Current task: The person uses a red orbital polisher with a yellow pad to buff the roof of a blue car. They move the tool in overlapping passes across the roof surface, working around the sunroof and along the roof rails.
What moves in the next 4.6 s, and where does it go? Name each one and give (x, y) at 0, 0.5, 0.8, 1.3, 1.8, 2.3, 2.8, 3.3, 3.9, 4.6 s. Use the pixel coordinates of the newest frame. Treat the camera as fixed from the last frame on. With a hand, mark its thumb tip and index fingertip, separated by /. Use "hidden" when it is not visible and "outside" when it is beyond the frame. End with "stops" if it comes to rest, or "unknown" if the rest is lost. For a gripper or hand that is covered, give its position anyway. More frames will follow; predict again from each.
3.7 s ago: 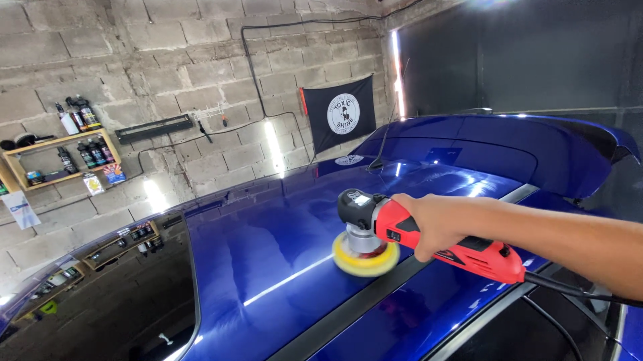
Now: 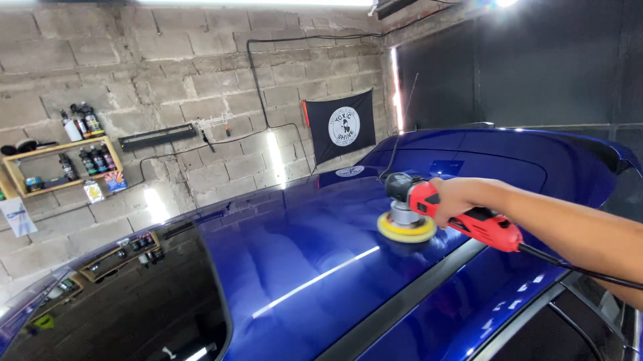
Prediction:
red orbital polisher with yellow pad: (430, 206) (401, 242) (370, 259) (327, 309) (274, 350) outside outside outside outside outside
right hand: (441, 234)/(436, 191) (420, 271)/(397, 226) (399, 293)/(359, 240) (370, 340)/(312, 260) outside/(250, 299) outside/(204, 340) outside outside outside outside

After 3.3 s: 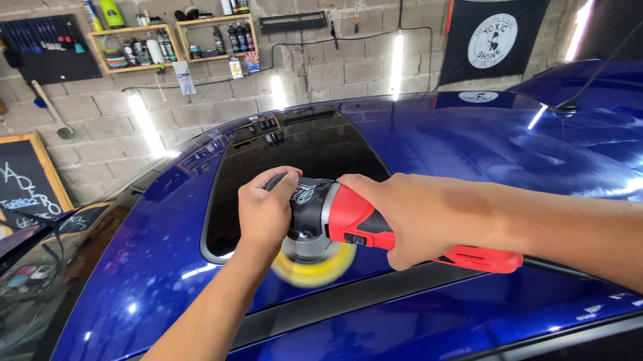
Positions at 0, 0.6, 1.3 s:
red orbital polisher with yellow pad: (356, 219) (308, 230) (252, 244)
left hand: (295, 176)/(302, 177) (248, 190)/(257, 188) (192, 210)/(201, 204)
right hand: (401, 253)/(348, 190) (350, 266)/(303, 203) (289, 287)/(244, 207)

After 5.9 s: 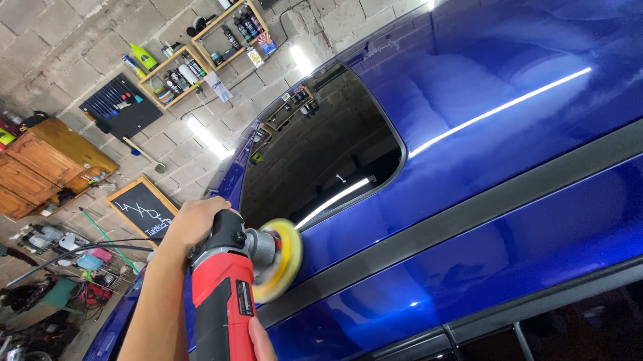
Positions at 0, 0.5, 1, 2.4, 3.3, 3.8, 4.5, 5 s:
red orbital polisher with yellow pad: (225, 281) (230, 277) (239, 276) (264, 257) (289, 242) (306, 233) (396, 197) (494, 141)
left hand: (217, 205)/(230, 212) (219, 202)/(235, 210) (242, 193)/(246, 210) (249, 182)/(267, 176) (277, 166)/(294, 161) (291, 157)/(309, 149) (370, 115)/(368, 132) (421, 73)/(422, 84)

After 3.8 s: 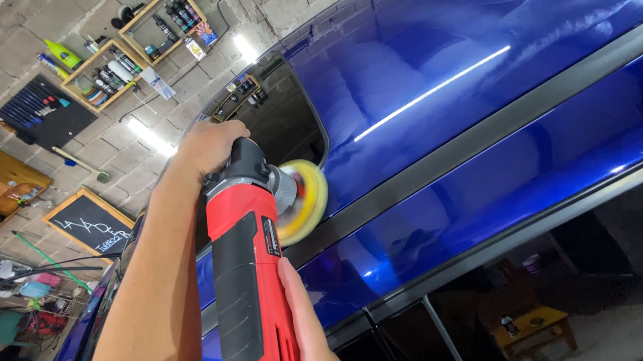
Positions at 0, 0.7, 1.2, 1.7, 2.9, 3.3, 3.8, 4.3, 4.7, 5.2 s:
red orbital polisher with yellow pad: (244, 217) (311, 169) (397, 111) (357, 129) (198, 250) (143, 292) (117, 309) (136, 259) (173, 230) (165, 204)
left hand: (228, 146)/(248, 137) (289, 96)/(291, 113) (331, 52)/(338, 64) (290, 82)/(303, 92) (146, 214)/(156, 214) (107, 261)/(117, 256) (78, 291)/(93, 278) (101, 241)/(114, 229) (129, 214)/(137, 204) (137, 185)/(143, 176)
right hand: (271, 329)/(282, 266) (352, 330)/(359, 191) (539, 205)/(498, 95) (471, 217)/(421, 117) (271, 296)/(237, 230) (196, 334)/(148, 268) (164, 340)/(128, 282) (164, 297)/(139, 231) (236, 266)/(178, 195) (193, 235)/(160, 176)

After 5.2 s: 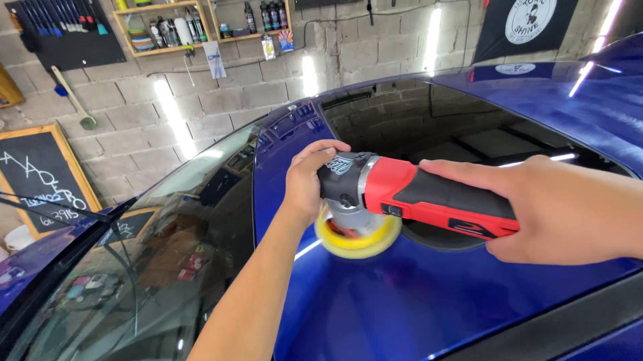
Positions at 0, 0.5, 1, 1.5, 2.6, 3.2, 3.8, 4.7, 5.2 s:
red orbital polisher with yellow pad: (396, 191) (358, 152) (333, 127) (318, 112) (280, 145) (294, 159) (304, 182) (337, 245) (352, 299)
left hand: (335, 155)/(345, 149) (313, 128)/(322, 123) (297, 107)/(305, 104) (289, 92)/(286, 98) (246, 130)/(248, 131) (257, 146)/(260, 147) (262, 165)/(264, 165) (267, 220)/(272, 209) (260, 277)/(279, 258)
right hand: (497, 241)/(427, 159) (433, 180)/(378, 124) (382, 154)/(349, 105) (364, 139)/(332, 94) (328, 169)/(294, 123) (353, 186)/(313, 137) (380, 212)/(326, 157) (463, 291)/(376, 218) (517, 359)/(383, 264)

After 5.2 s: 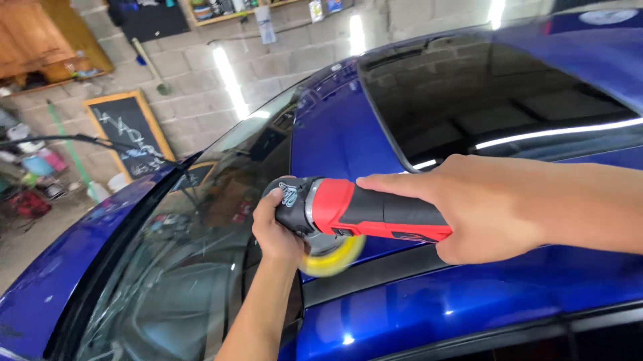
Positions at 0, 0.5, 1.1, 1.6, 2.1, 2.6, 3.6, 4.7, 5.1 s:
red orbital polisher with yellow pad: (342, 209) (346, 200) (341, 202) (335, 211) (341, 207) (340, 191) (335, 170) (331, 155) (331, 151)
left hand: (277, 193)/(294, 183) (284, 182)/(295, 181) (289, 174)/(300, 171) (282, 187)/(298, 177) (281, 183)/(299, 173) (284, 169)/(300, 163) (284, 150)/(294, 156) (285, 136)/(292, 143) (286, 131)/(292, 139)
right hand: (448, 242)/(362, 178) (399, 231)/(348, 162) (355, 234)/(321, 162) (362, 227)/(327, 181) (365, 220)/(324, 169) (362, 204)/(325, 155) (356, 187)/(330, 143) (350, 179)/(328, 132) (351, 175)/(328, 125)

